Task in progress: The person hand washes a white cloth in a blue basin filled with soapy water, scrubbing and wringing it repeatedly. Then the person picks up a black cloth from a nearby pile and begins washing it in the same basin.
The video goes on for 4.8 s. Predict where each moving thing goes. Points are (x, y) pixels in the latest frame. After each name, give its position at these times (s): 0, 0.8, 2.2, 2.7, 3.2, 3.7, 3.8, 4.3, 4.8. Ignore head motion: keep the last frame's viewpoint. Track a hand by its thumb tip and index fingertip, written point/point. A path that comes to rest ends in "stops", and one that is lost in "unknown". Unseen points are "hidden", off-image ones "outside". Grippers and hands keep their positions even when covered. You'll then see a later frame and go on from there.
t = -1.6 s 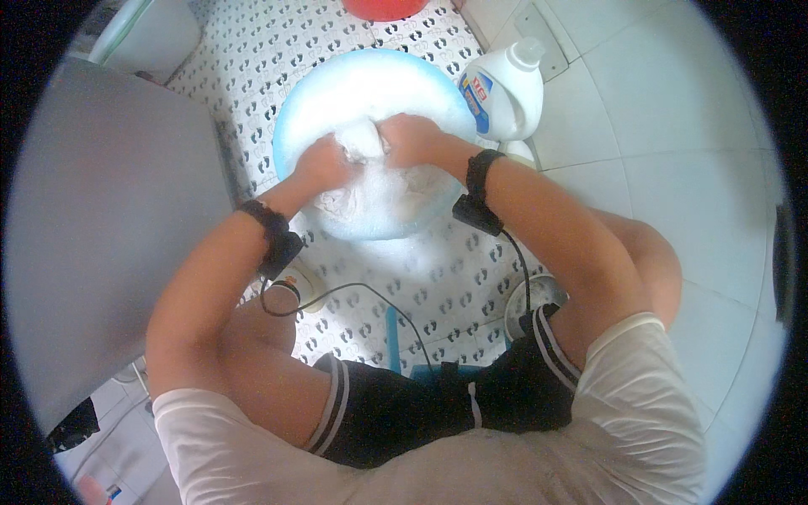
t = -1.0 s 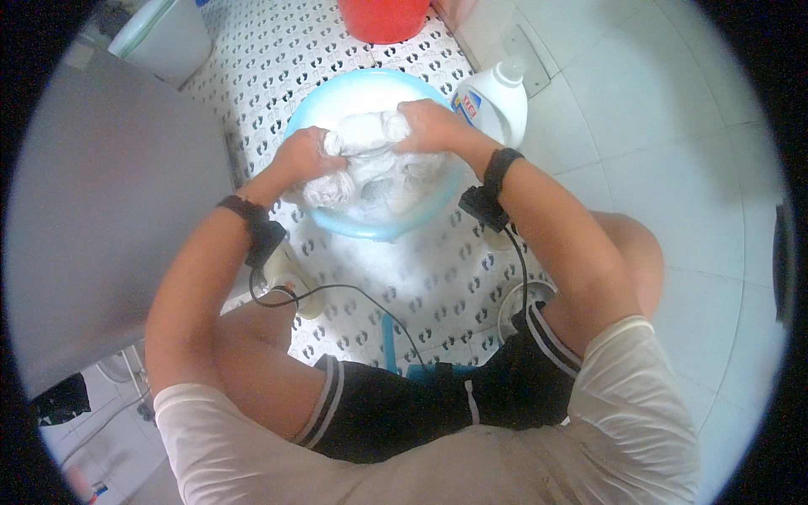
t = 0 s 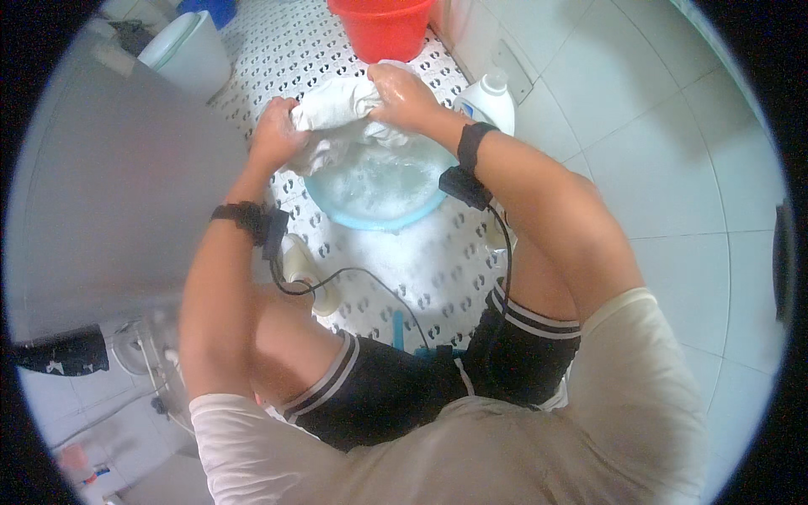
white cloth: (347, 114) (379, 163) (377, 171) (379, 175) (377, 166) (359, 133) (355, 128) (364, 139) (374, 167)
left hand: (311, 128)/(297, 102) (361, 186)/(354, 163) (365, 179)/(363, 166) (367, 184)/(361, 176) (353, 176)/(339, 159) (335, 140)/(319, 129) (331, 131)/(319, 126) (334, 142)/(329, 131) (361, 176)/(348, 169)
right hand: (370, 107)/(377, 83) (399, 174)/(407, 143) (394, 174)/(391, 162) (392, 173)/(393, 167) (393, 161)/(394, 141) (380, 113)/(379, 90) (377, 107)/(376, 83) (392, 121)/(390, 96) (401, 174)/(417, 158)

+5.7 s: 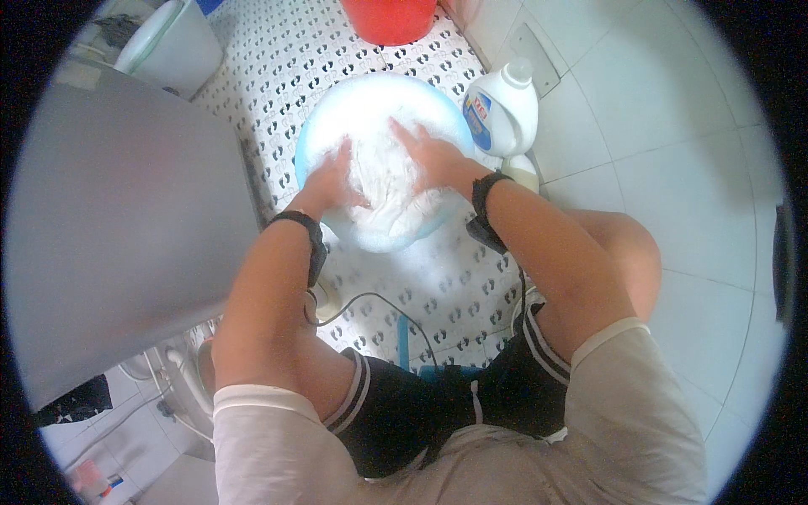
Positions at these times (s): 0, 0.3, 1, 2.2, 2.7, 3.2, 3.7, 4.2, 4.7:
white cloth: (379, 174) (386, 175) (386, 184) (367, 123) (368, 159) (384, 168) (388, 162) (388, 169) (389, 173)
left hand: (363, 204)/(346, 137) (371, 199)/(364, 147) (368, 189)/(363, 175) (343, 136)/(325, 105) (349, 166)/(335, 151) (365, 176)/(334, 141) (379, 198)/(357, 137) (372, 173)/(369, 149) (369, 178)/(373, 163)
right hand: (419, 191)/(394, 124) (410, 182)/(403, 158) (395, 178)/(398, 172) (382, 113)/(395, 78) (385, 158)/(391, 126) (408, 158)/(418, 128) (410, 186)/(404, 114) (406, 178)/(405, 161) (396, 177)/(402, 168)

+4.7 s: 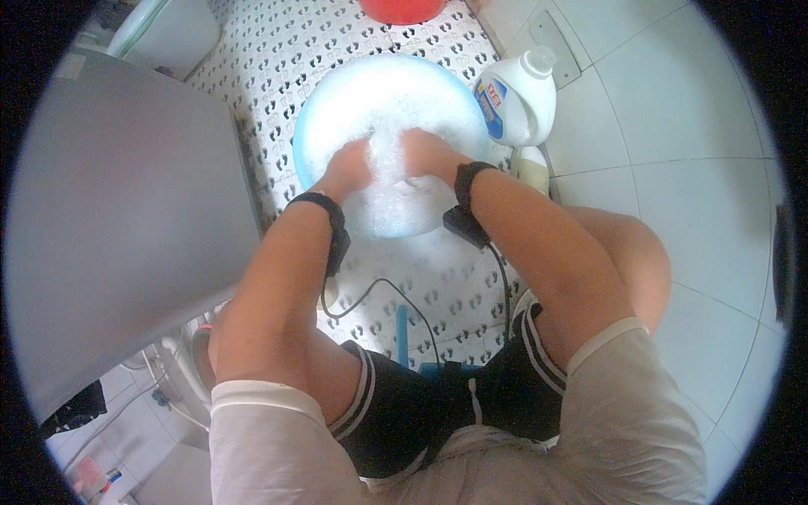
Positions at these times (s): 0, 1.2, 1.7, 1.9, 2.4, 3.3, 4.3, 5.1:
white cloth: (388, 159) (367, 96) (366, 95) (365, 119) (386, 151) stops
left hand: (366, 164)/(370, 148) (341, 96)/(331, 70) (331, 104)/(297, 72) (331, 128)/(306, 97) (362, 185)/(346, 149) (373, 188)/(347, 118) (373, 172)/(367, 155) (362, 164)/(346, 139)
right hand: (395, 164)/(402, 154) (378, 72)/(382, 37) (382, 82)/(385, 53) (390, 112)/(395, 81) (416, 149)/(426, 129) (406, 180)/(403, 100) (397, 171)/(400, 159) (415, 153)/(420, 127)

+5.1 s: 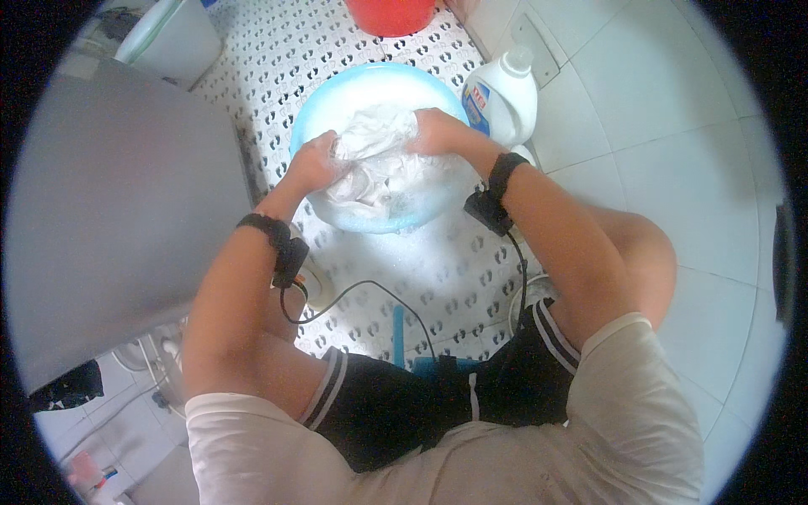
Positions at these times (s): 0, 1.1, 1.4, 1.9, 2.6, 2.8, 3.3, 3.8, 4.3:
white cloth: (374, 154) (365, 134) (376, 149) (376, 154) (372, 158) (376, 155) (378, 165) (376, 171) (376, 159)
left hand: (352, 165)/(337, 142) (346, 154)/(322, 123) (356, 190)/(339, 165) (362, 194)/(338, 124) (364, 183)/(348, 136) (370, 177)/(363, 146) (366, 165)/(367, 144) (358, 181)/(351, 174) (354, 171)/(346, 149)
right hand: (402, 152)/(407, 129) (404, 102)/(397, 80) (409, 131)/(413, 127) (411, 172)/(393, 102) (410, 166)/(389, 121) (403, 166)/(401, 148) (397, 171)/(401, 156) (396, 166)/(399, 164) (398, 161)/(403, 133)

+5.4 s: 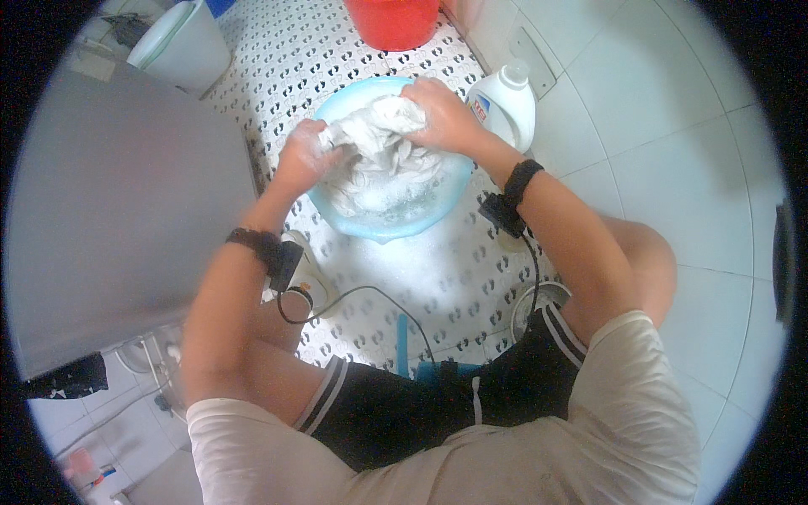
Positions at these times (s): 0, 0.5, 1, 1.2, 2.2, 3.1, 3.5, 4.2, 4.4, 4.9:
white cloth: (377, 141) (386, 162) (386, 166) (382, 168) (388, 170) (372, 174) (385, 167) (383, 139) (381, 136) (377, 164)
left hand: (349, 148)/(327, 124) (370, 206)/(353, 190) (371, 194)/(344, 150) (370, 196)/(354, 169) (373, 196)/(364, 182) (351, 192)/(349, 181) (359, 188)/(357, 153) (331, 137)/(322, 136) (325, 120)/(307, 134) (349, 153)/(326, 165)
right hand: (407, 130)/(406, 99) (422, 181)/(427, 153) (418, 191)/(418, 129) (414, 195)/(416, 138) (410, 190)/(414, 152) (401, 186)/(405, 174) (420, 168)/(416, 140) (413, 111)/(417, 81) (414, 105)/(416, 75) (404, 163)/(412, 146)

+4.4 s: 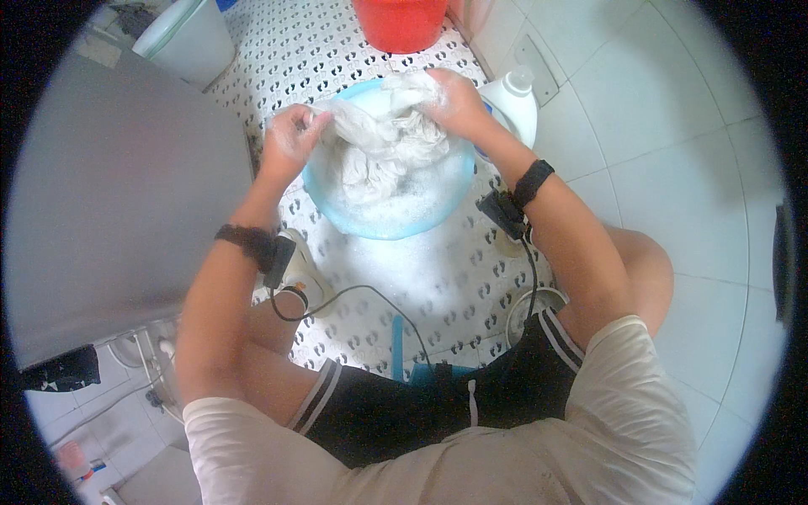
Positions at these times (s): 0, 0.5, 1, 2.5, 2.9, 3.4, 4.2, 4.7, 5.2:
white cloth: (383, 136) (378, 164) (380, 159) (376, 131) (373, 105) (382, 120) (345, 101) (374, 118) (383, 120)
left hand: (328, 119)/(309, 132) (350, 152)/(327, 164) (363, 185)/(347, 127) (329, 140)/(324, 124) (326, 105)/(326, 94) (314, 101)/(323, 87) (298, 50)/(310, 49) (315, 107)/(306, 65) (361, 135)/(355, 119)
right hand: (416, 106)/(420, 77) (404, 164)/(413, 147) (403, 197)/(394, 124) (397, 125)/(401, 96) (398, 87)/(397, 63) (426, 106)/(429, 82) (397, 146)/(400, 134) (411, 60)/(411, 62) (379, 78)/(387, 60)

